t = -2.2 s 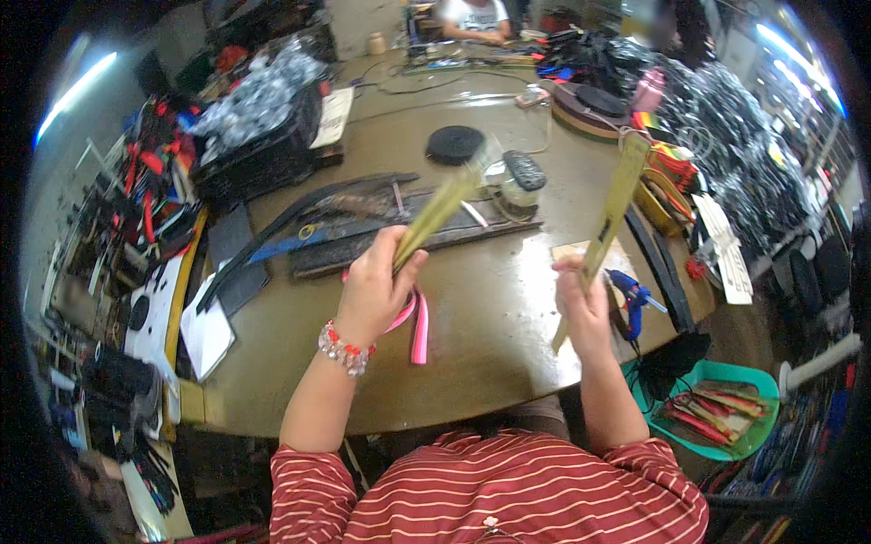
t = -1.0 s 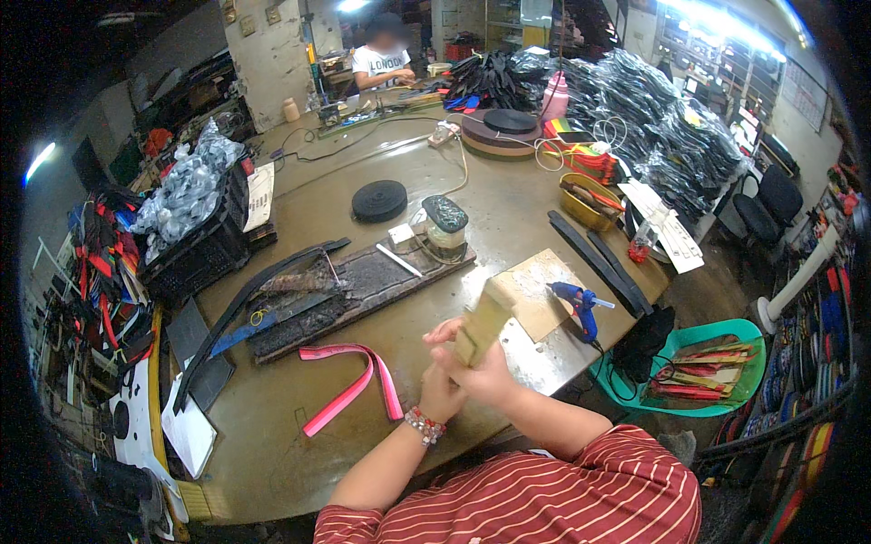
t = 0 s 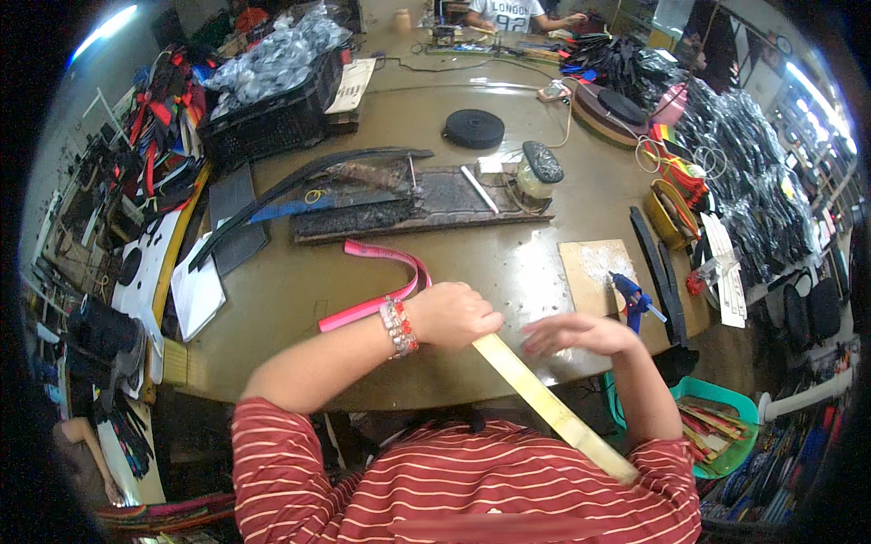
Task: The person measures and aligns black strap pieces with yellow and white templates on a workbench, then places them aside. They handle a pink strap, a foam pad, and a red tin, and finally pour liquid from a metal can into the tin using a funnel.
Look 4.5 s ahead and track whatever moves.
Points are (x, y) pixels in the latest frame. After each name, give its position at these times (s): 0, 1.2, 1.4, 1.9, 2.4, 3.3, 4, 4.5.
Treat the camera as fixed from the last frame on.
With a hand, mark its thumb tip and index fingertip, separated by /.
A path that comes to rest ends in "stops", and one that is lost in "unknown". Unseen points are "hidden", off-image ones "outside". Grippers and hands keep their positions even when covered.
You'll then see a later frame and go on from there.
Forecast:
yellow template strip: (544, 401) (523, 302) (518, 312) (517, 316) (515, 325) hidden (528, 344) (516, 355)
yellow template strip: (544, 401) (523, 302) (518, 312) (517, 316) (515, 325) hidden (528, 344) (516, 355)
pink strap: (408, 272) (466, 386) (531, 342) (503, 322) (499, 318) (526, 399) (529, 351) (516, 363)
yellow rubber band: (314, 196) (314, 196) (314, 196) (314, 196) (311, 187) (520, 358) (526, 303) (515, 323)
left hand: (483, 332)/(479, 324) (452, 359)/(452, 341) (518, 256)/(507, 234) (482, 255)/(480, 224) (321, 191)/(314, 195) (490, 388)/(512, 356) (468, 337)/(484, 279) (453, 339)/(481, 305)
right hand: (549, 340)/(521, 336) (523, 296)/(511, 307) (541, 298)/(496, 311) (487, 292)/(490, 306) (484, 291)/(488, 309) (473, 338)/(472, 349) (508, 327)/(503, 337) (498, 341)/(490, 333)

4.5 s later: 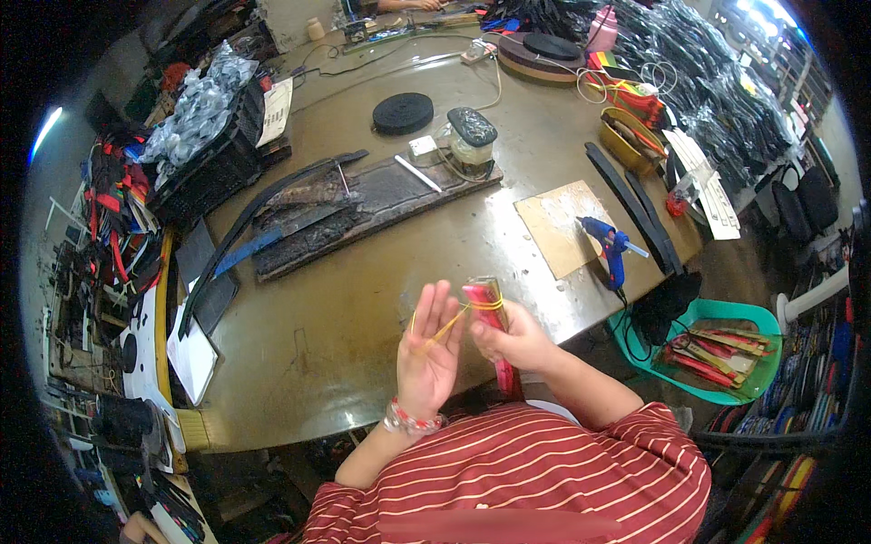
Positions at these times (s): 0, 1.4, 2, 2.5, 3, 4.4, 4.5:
yellow template strip: (506, 326) (817, 411) (794, 386) (778, 396) (765, 360) hidden hidden
yellow template strip: (506, 326) (817, 411) (794, 386) (778, 396) (765, 360) hidden hidden
pink strap: (498, 340) (816, 410) (792, 386) (777, 394) (765, 360) hidden hidden
white fan-shaped template: (704, 184) (704, 184) (704, 184) (704, 184) (704, 184) outside (613, 9)
left hand: (412, 340)/(436, 295) (475, 282)/(479, 260) (474, 285)/(478, 266) (475, 291)/(480, 272) (586, 419)/(621, 413) outside outside
right hand: (467, 326)/(459, 319) (791, 395)/(799, 389) (763, 373)/(772, 376) (757, 417)/(762, 391) (780, 332)/(782, 330) (763, 141)/(758, 109) (738, 163)/(730, 128)

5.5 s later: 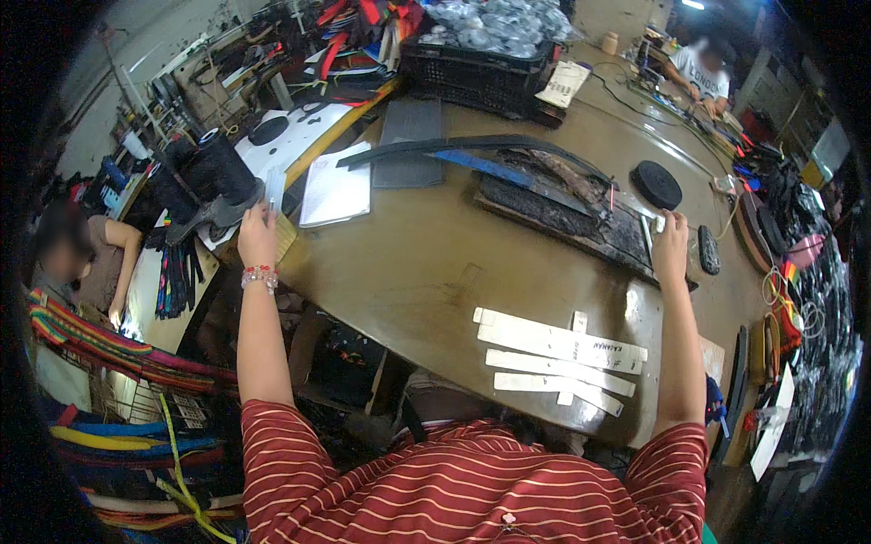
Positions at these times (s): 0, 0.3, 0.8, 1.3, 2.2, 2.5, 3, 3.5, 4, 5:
white marking pen: (646, 237) (646, 237) (653, 235) (712, 370) (704, 444) (721, 441) (534, 319) (562, 343) (638, 419) (672, 435)
black strap piece: (483, 140) (483, 140) (490, 141) (501, 141) (547, 350) (545, 348) (505, 323) (532, 329) (613, 396) (646, 398)
left hand: (269, 212)/(262, 207) (264, 210)/(260, 207) (436, 150)/(440, 138) (444, 133)/(450, 126) (481, 272)/(483, 251) (441, 249)/(445, 235) (484, 313)/(488, 296) (521, 332)/(522, 308) (609, 381)/(611, 371) (641, 376)/(635, 370)
right hand: (666, 236)/(667, 216) (674, 325)/(682, 301) (656, 256)/(664, 253) (709, 343)/(705, 330) (696, 432)/(708, 414) (717, 417)/(719, 397) (509, 319)/(522, 312) (533, 334)/(537, 321) (603, 390)/(630, 370) (642, 429)/(660, 418)

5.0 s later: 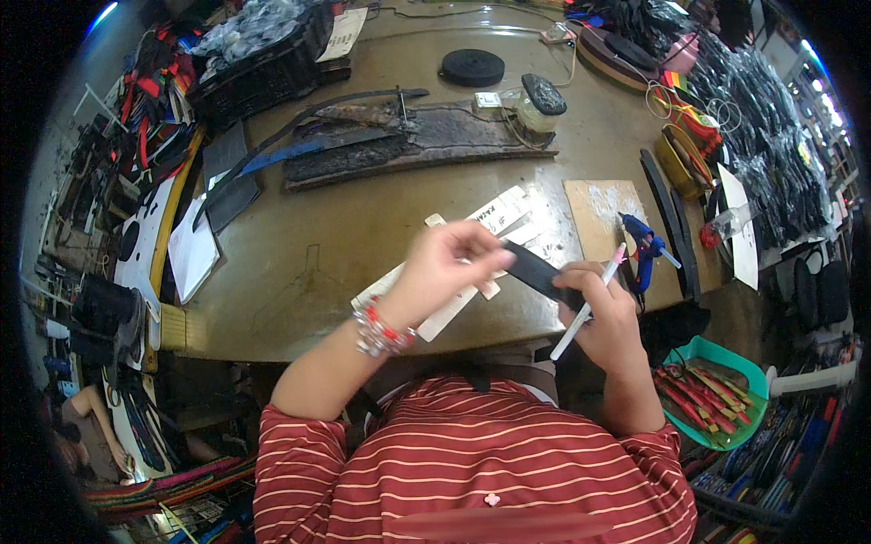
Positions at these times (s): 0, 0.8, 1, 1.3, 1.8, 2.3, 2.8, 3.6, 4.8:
white marking pen: (587, 305) (512, 302) (508, 303) (509, 303) (506, 307) (485, 209) (502, 217) (549, 271) (665, 213)
black strap piece: (542, 276) (477, 264) (475, 266) (470, 266) (473, 266) (486, 281) (489, 283) (495, 290) (640, 200)
left hand: (505, 260)/(498, 257) (433, 215)/(429, 214) (432, 221)/(428, 218) (430, 220)/(428, 219) (438, 221)/(433, 216) (457, 248)/(439, 223) (460, 252)/(441, 222) (464, 253)/(440, 225) (395, 157)/(396, 150)
right hand: (558, 311)/(568, 290) (493, 298)/(502, 285) (492, 302)/(500, 293) (492, 303)/(496, 292) (493, 305)/(495, 296) (457, 209)/(478, 218) (475, 208)/(496, 216) (515, 252)/(532, 261) (649, 222)/(656, 210)

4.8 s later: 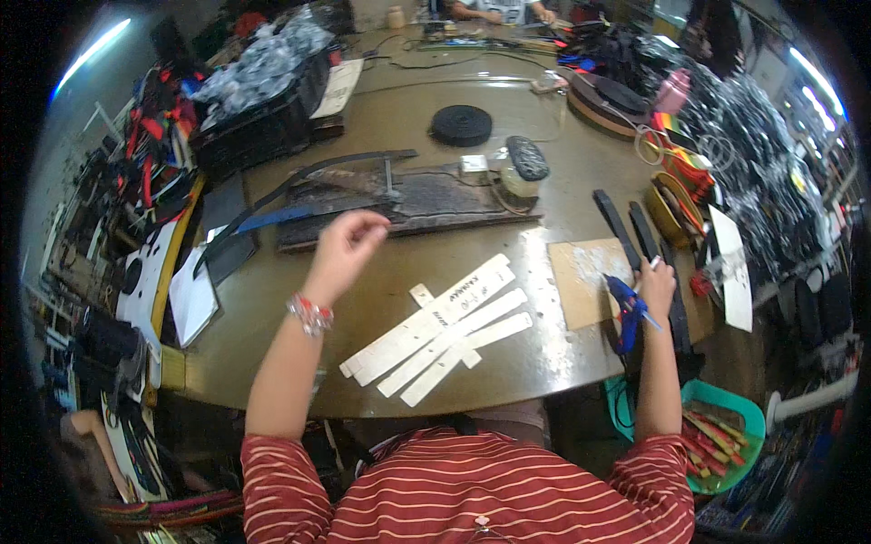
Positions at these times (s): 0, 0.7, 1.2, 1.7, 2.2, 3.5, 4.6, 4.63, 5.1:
white marking pen: (655, 264) (621, 311) (504, 392) (499, 399) (508, 385) (519, 368) (482, 377) stops
black strap piece: (283, 185) (262, 199) (420, 351) (436, 349) (432, 359) (471, 320) (458, 330) stops
left hand: (379, 229)/(380, 221) (271, 209)/(268, 183) (394, 391)/(364, 351) (428, 365)/(404, 321) (293, 302)/(284, 281) (410, 256)/(414, 255) (422, 287)/(419, 282) stops
right hand: (639, 274)/(645, 261) (585, 297)/(581, 255) (446, 385)/(434, 356) (456, 386)/(450, 367) (471, 386)/(466, 371) (500, 364)/(510, 350) (474, 366)/(482, 357) (474, 366)/(483, 358) (473, 369)/(478, 363)

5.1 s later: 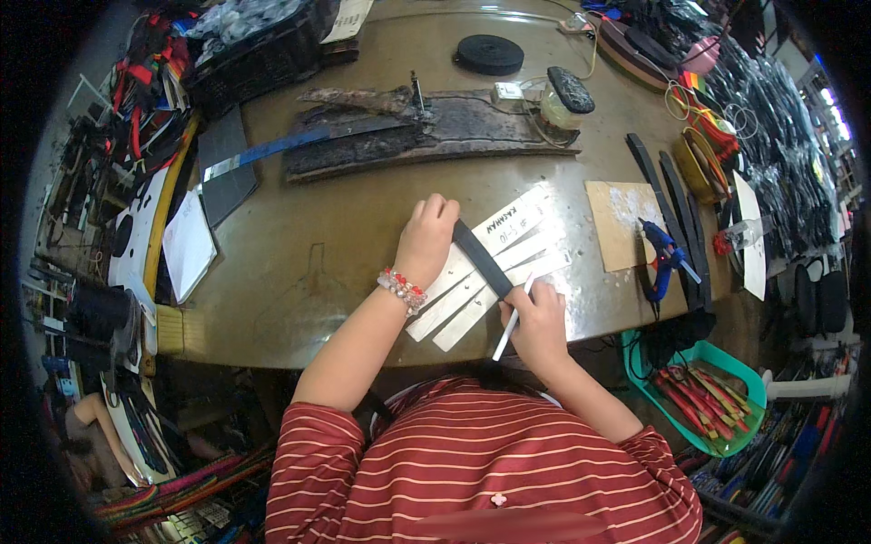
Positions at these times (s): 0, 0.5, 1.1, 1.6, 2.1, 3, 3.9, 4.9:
white marking pen: (512, 321) (502, 215) (557, 243) (535, 297) (505, 299) (699, 221) (578, 171) (589, 248)
black strap piece: (490, 269) (501, 282) (508, 293) (505, 294) (477, 251) (670, 205) stops
dark wooden cutter board with blade: (429, 135) (429, 135) (429, 135) (429, 135) (429, 135) (429, 135) (424, 122) (478, 63)
left hand: (458, 220)/(452, 216) (475, 246)/(453, 223) (487, 266)/(457, 221) (499, 282)/(453, 221) (452, 220)/(448, 202) (454, 225)/(457, 217) (323, 184)/(284, 165) (506, 290)/(524, 248)
right hand: (505, 309)/(512, 303) (474, 218)/(489, 223) (511, 241)/(531, 252) (518, 275)/(533, 285) (494, 274)/(497, 243) (695, 213)/(695, 202) (566, 159)/(586, 156) (560, 248)/(574, 248)

